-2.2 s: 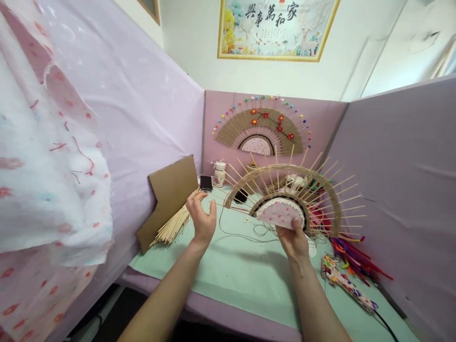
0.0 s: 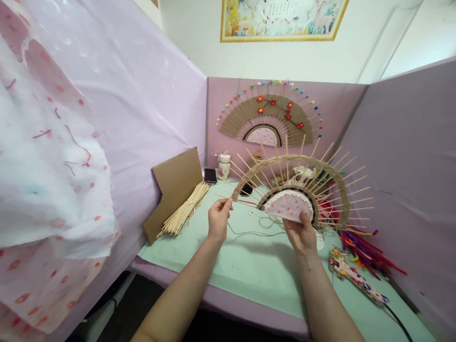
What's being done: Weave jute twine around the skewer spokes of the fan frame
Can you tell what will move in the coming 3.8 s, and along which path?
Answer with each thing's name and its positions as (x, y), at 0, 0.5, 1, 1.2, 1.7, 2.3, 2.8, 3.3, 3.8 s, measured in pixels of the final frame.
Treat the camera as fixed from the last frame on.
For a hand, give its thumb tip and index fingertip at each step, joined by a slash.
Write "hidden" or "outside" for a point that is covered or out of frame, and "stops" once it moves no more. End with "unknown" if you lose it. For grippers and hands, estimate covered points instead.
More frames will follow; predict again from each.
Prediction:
skewer fan frame with pink half-circle base: (291, 190) (288, 190) (287, 190) (288, 191) (290, 191) (296, 190) (327, 186) (296, 182) (298, 184)
strand of jute twine: (235, 233) (240, 231) (241, 235) (240, 238) (239, 232) (236, 225) (240, 221) (251, 241) (243, 229)
left hand: (233, 199)/(230, 203) (230, 198)/(228, 201) (231, 198)/(233, 206) (230, 199)/(232, 211) (228, 204)/(228, 209) (227, 202)/(227, 201) (236, 199)/(237, 199) (238, 209)/(242, 206) (226, 207)/(229, 204)
right hand: (302, 208)/(301, 203) (298, 209)/(295, 203) (297, 209)/(296, 203) (298, 209)/(296, 203) (299, 209)/(299, 203) (304, 209)/(306, 203) (337, 213)/(349, 201) (308, 202)/(308, 197) (309, 203)/(309, 197)

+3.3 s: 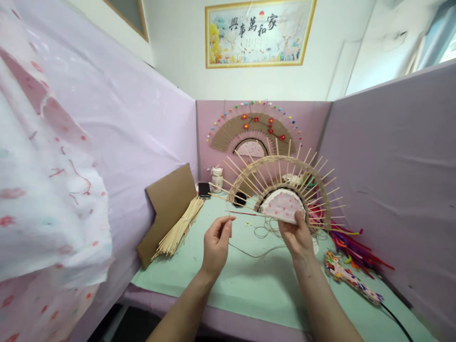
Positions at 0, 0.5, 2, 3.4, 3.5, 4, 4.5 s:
skewer fan frame with pink half-circle base: (283, 190) (285, 192) (271, 199) (270, 202) (267, 202) (251, 200) (247, 201)
floral patterned hot glue gun: (349, 278) (349, 278) (349, 278) (349, 278) (349, 278) (349, 278) (343, 265)
strand of jute twine: (246, 253) (238, 241) (238, 274) (213, 240) stops
left hand: (230, 221)/(234, 218) (219, 220)/(222, 217) (236, 228)/(237, 231) (237, 259)/(219, 248) (246, 256)/(230, 240) (248, 223)/(234, 210) (245, 223)/(228, 211)
right hand: (296, 208)/(295, 203) (296, 210)/(296, 204) (286, 213)/(286, 205) (283, 216)/(284, 211) (281, 216)/(281, 212) (274, 233)/(264, 233) (343, 278)/(342, 257)

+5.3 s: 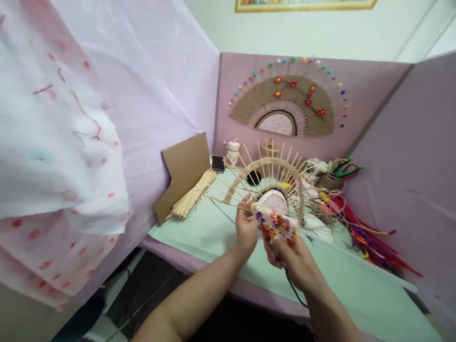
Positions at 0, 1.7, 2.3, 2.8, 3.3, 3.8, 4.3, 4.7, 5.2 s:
skewer fan frame with pink half-circle base: (268, 189) hidden hidden hidden (266, 190) (264, 184) (294, 182) (299, 185) (289, 188)
floral patterned hot glue gun: (276, 225) (250, 221) (250, 221) (250, 221) (278, 229) (363, 266) (373, 278) stops
strand of jute twine: (224, 212) (224, 212) (224, 212) (224, 212) (224, 212) (224, 212) (224, 212) (224, 212) (236, 222)
right hand: (273, 232)/(269, 244) (246, 230)/(250, 251) (245, 230)/(250, 254) (245, 230)/(251, 256) (275, 237)/(272, 253) (365, 274)/(363, 265) (293, 210)/(288, 204) (293, 203)/(299, 199) (288, 206)/(293, 201)

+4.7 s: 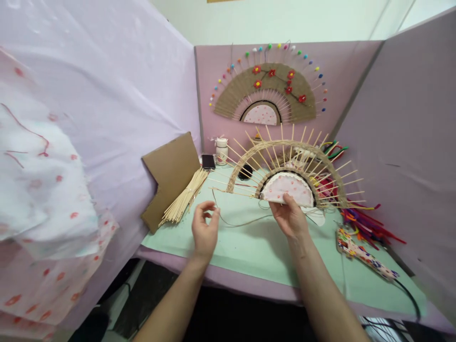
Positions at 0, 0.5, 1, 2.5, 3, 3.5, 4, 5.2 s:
skewer fan frame with pink half-circle base: (286, 175) (277, 179) (280, 180) (288, 180) (288, 180) (282, 181) (279, 182) (272, 183)
strand of jute twine: (229, 225) (227, 221) (244, 241) (240, 228) (236, 224) (232, 220) (227, 207) (231, 229)
left hand: (220, 207)/(214, 201) (215, 196)/(216, 199) (239, 205)/(235, 209) (228, 196)/(225, 199) (218, 201)/(216, 201) (223, 193)/(223, 193) (219, 188)/(215, 191) (231, 196)/(227, 195)
right hand: (282, 194)/(288, 188) (279, 197)/(283, 191) (280, 197)/(284, 192) (282, 200)/(287, 196) (284, 199)/(289, 195) (281, 199)/(286, 194) (280, 200)/(286, 195) (276, 202)/(279, 197)

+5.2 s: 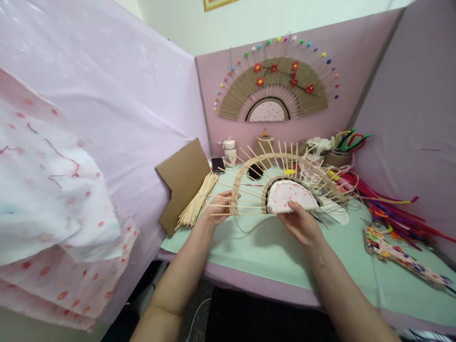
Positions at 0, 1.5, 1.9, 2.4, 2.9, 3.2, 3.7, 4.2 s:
strand of jute twine: (243, 231) (246, 229) (238, 208) (229, 199) (227, 194) (224, 201) (234, 208) (252, 227)
left hand: (240, 198)/(236, 197) (229, 197)/(228, 193) (237, 187)/(234, 190) (224, 182)/(218, 182) (214, 182)/(209, 178) (212, 182)/(206, 179) (243, 189)/(235, 187) (238, 198)/(239, 199)

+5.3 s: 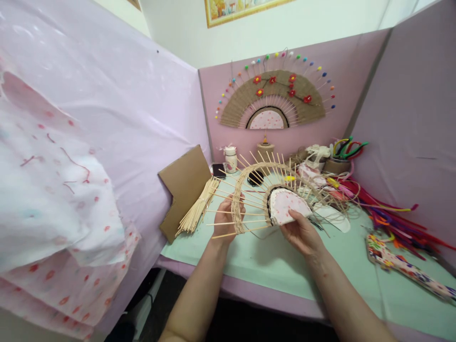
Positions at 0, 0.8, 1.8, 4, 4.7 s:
skewer fan frame with pink half-circle base: (276, 190) (277, 189) (278, 191) hidden (285, 177)
strand of jute twine: (253, 234) (237, 216) (236, 208) (337, 207) (291, 223)
left hand: (235, 199)/(240, 196) (241, 207)/(238, 192) (234, 192)/(233, 192) (304, 188)/(315, 191) (312, 178)/(314, 176)

